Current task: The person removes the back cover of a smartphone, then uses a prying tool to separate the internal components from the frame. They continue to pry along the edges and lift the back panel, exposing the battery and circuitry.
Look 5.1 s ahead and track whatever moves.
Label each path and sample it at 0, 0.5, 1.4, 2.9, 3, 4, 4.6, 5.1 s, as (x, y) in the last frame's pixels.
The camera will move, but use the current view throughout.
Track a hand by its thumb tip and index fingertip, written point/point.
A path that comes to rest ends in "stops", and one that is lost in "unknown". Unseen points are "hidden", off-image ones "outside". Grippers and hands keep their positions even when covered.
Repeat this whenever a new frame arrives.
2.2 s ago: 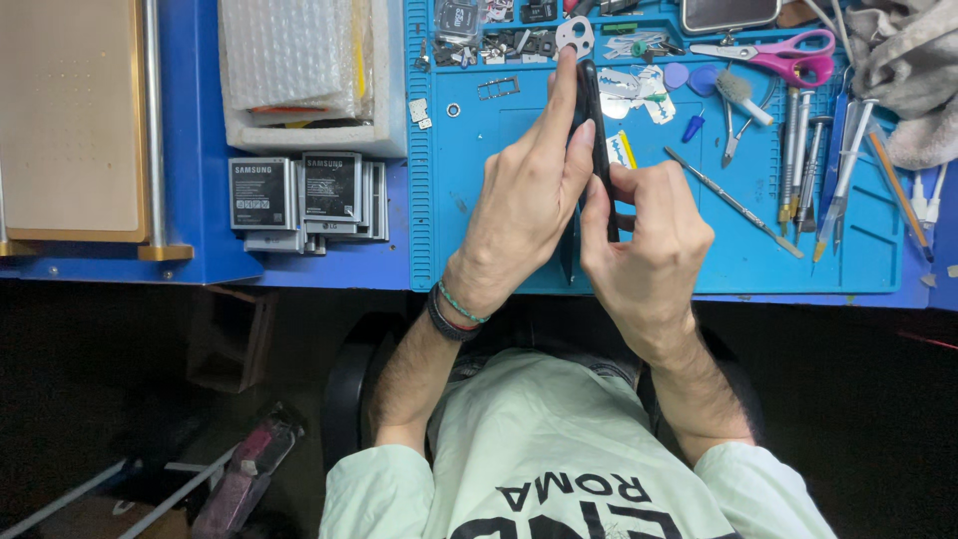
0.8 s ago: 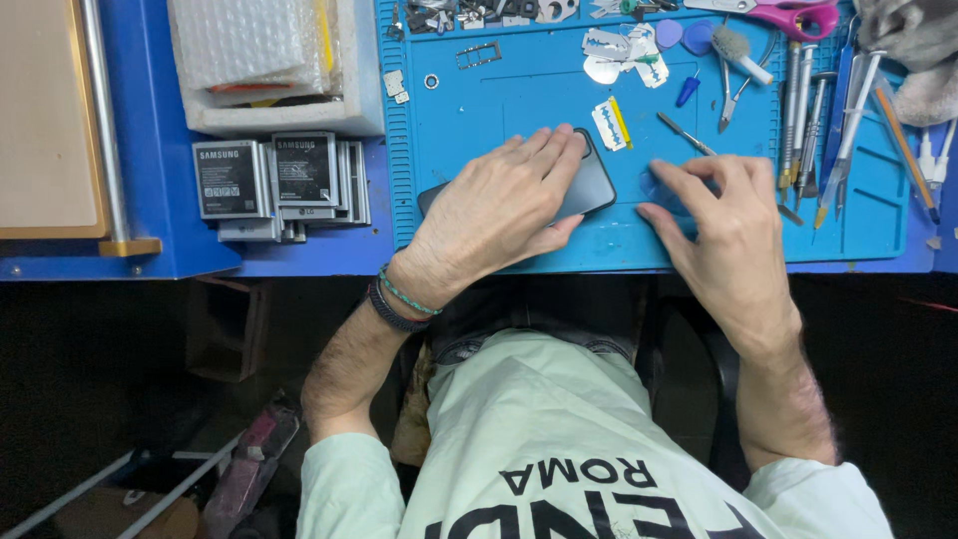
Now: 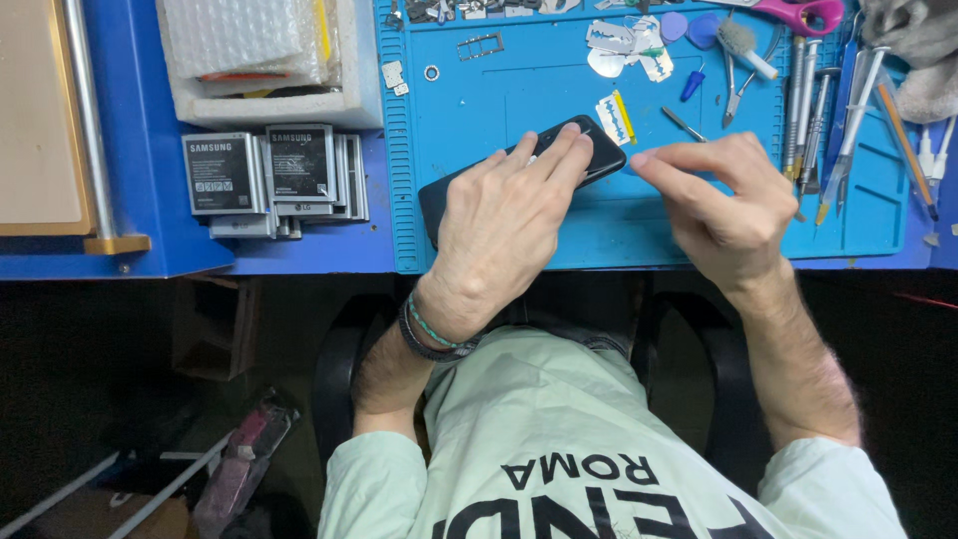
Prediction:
translucent blue plastic pry piece: (638, 166) (613, 168) (602, 156) (597, 150) (610, 150) (594, 157) (621, 147) (691, 144)
left hand: (540, 181)/(580, 146) (546, 174)/(576, 150) (559, 161)/(575, 139) (558, 159)/(568, 135) (552, 161)/(566, 139) (553, 157)/(566, 140) (559, 160)/(567, 141) (564, 173)/(570, 149)
right hand: (676, 158)/(637, 163) (633, 163)/(621, 169) (620, 158)/(608, 157) (610, 154)/(605, 153) (626, 153)/(622, 154) (612, 149)/(609, 153) (648, 158)/(623, 157) (712, 144)/(697, 145)

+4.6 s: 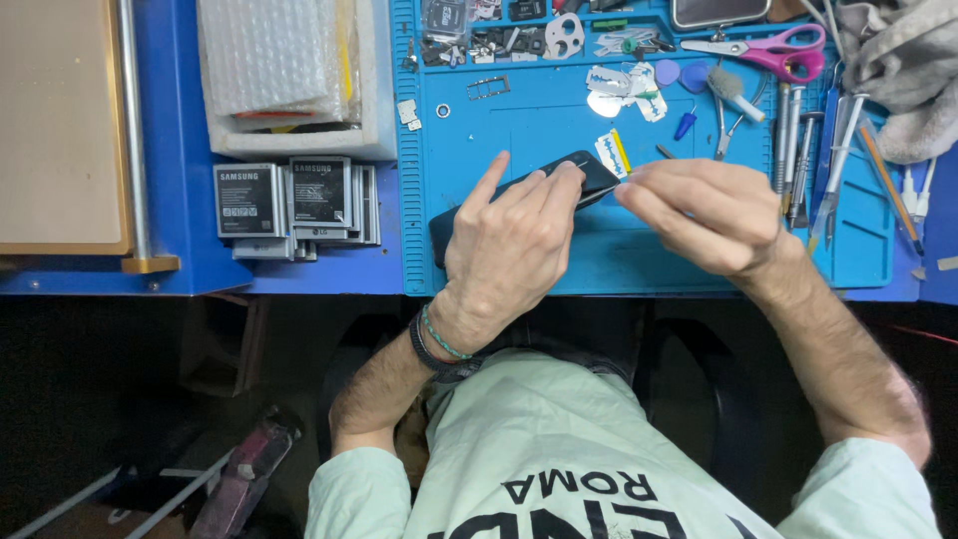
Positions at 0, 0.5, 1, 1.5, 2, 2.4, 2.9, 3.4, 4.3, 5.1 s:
translucent blue plastic pry piece: (621, 186) (686, 184) (654, 185) (620, 186) (641, 189) (657, 191) (653, 199) (649, 206) stops
left hand: (564, 194)/(572, 177) (569, 206)/(575, 184) (569, 197)/(575, 177) (565, 186)/(572, 181) (560, 191)/(572, 176) (558, 189)/(573, 179) (568, 184)/(591, 171) (573, 178)/(581, 182) (606, 216)/(626, 203) (610, 229)/(602, 205)
right hand: (646, 197)/(624, 194) (707, 184)/(693, 185) (626, 184)/(623, 191) (632, 194)/(626, 189) (632, 180)/(632, 180) (668, 189)/(657, 191) (615, 207)/(609, 204) (618, 217)/(647, 151) (614, 216)/(616, 177) (610, 215)/(604, 187)

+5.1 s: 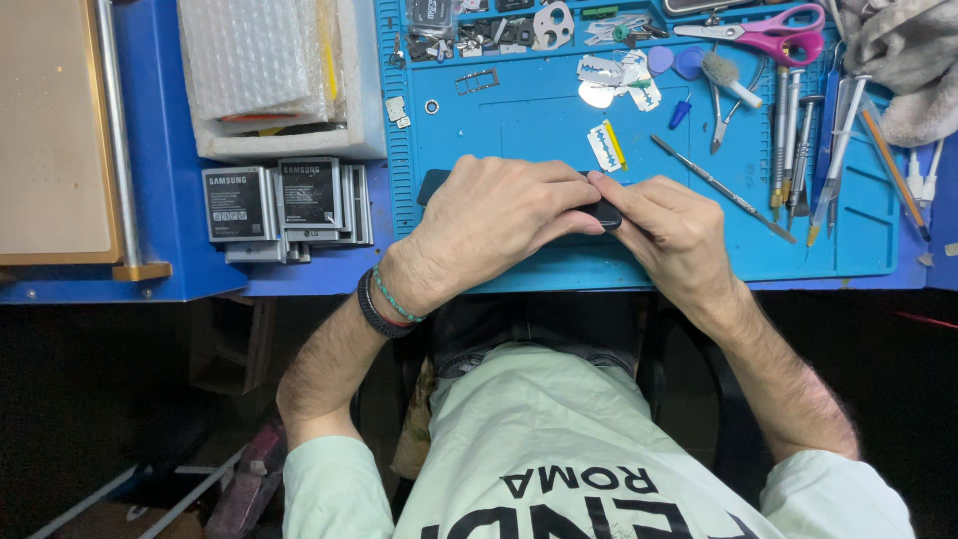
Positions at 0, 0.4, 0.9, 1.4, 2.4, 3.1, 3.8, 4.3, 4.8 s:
black smartphone: (519, 207) (520, 209) (519, 206) (518, 197) (517, 197) (518, 180) stops
dark phone back cover: (516, 195) (517, 194) (518, 198) (518, 193) (517, 191) (516, 162) (511, 158) stops
translucent blue plastic pry piece: (639, 201) (639, 201) (639, 201) (639, 201) (658, 189) (639, 165) (612, 161) (633, 154) hidden
left hand: (599, 225)/(591, 201) (597, 207)/(595, 198) (597, 210)/(598, 194) (596, 210)/(598, 203) (590, 206)/(597, 196) (570, 164)/(599, 155) (569, 160)/(586, 165) (594, 152)/(597, 146) (591, 146)/(591, 148)
right hand: (602, 209)/(595, 181) (598, 205)/(598, 176) (615, 203)/(607, 174) (639, 218)/(675, 185) (642, 200)/(648, 179) (626, 172)/(644, 167) (642, 157)/(620, 161) (668, 151)/(643, 149) (639, 154)/(626, 152)

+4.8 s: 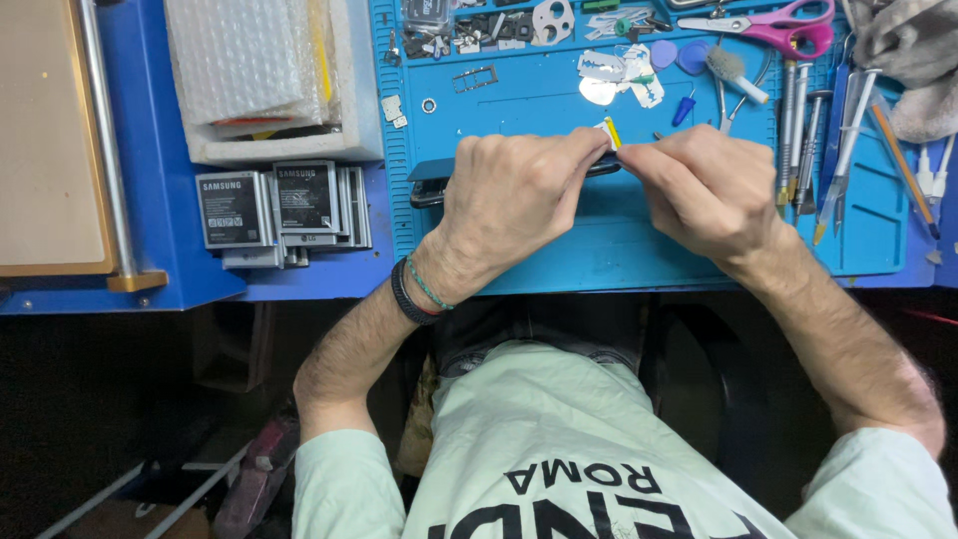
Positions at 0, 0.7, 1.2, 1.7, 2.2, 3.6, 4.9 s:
left hand: (591, 147)/(592, 149) (586, 137)/(593, 136) (594, 143)/(598, 141) (589, 144)/(597, 141) (586, 142)/(590, 140) (574, 139)/(575, 146) (563, 148)/(579, 146)
right hand: (641, 155)/(627, 152) (652, 133)/(634, 144) (641, 133)/(629, 148) (647, 130)/(629, 147) (648, 138)/(627, 153) stops

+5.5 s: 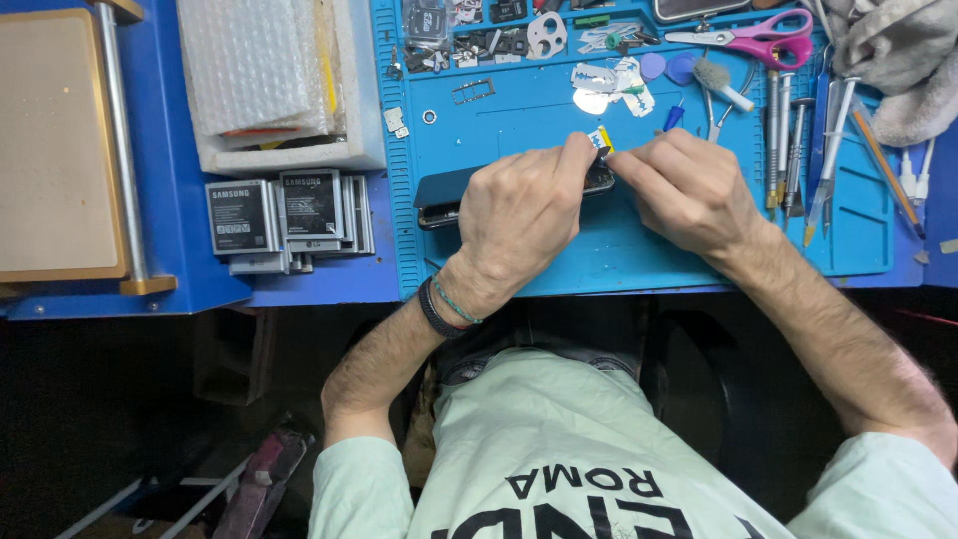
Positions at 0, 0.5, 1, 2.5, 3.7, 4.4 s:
black smartphone: (516, 193) (518, 201) (509, 206) (606, 178) (594, 185) (580, 191)
dark phone back cover: (512, 174) (515, 189) (509, 204) (600, 178) (572, 185) (560, 187)
translucent blue plastic pry piece: (642, 142) (672, 128) (651, 150) hidden hidden hidden
left hand: (563, 156)/(577, 156) (601, 181)/(583, 187) (582, 228)/(582, 220) (610, 240)/(582, 139) (636, 236)/(611, 110) (659, 189)/(608, 125)
right hand: (638, 155)/(616, 162) (685, 105)/(677, 114) (642, 155)/(654, 140) (619, 230)/(625, 80) (591, 211)/(647, 87) (624, 219)/(641, 108)

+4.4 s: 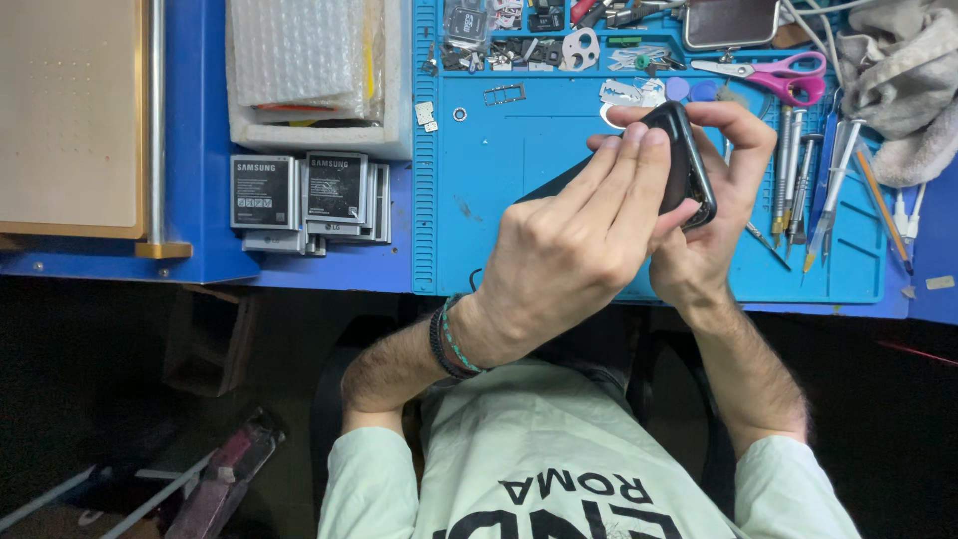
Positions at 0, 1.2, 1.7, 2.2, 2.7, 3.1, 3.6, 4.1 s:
black smartphone: (621, 195) (596, 199) (567, 208) (544, 220) (539, 214) stops
dark phone back cover: (602, 189) (572, 187) (548, 194) (543, 217) (538, 212) (541, 210) (530, 196) (533, 206)
left hand: (693, 200)/(653, 135) (605, 176)/(646, 139) (635, 178)/(645, 167) (618, 236)/(627, 206) (620, 236)/(625, 198) (621, 224)/(627, 198) (619, 232)/(630, 195) (618, 216)/(626, 188)
right hand: (673, 220)/(689, 120) (559, 227)/(685, 145) (578, 214)/(651, 138) (615, 277)/(624, 184) (617, 270)/(618, 183) (604, 266)/(601, 180) (605, 262)/(607, 178) (601, 255)/(609, 168)

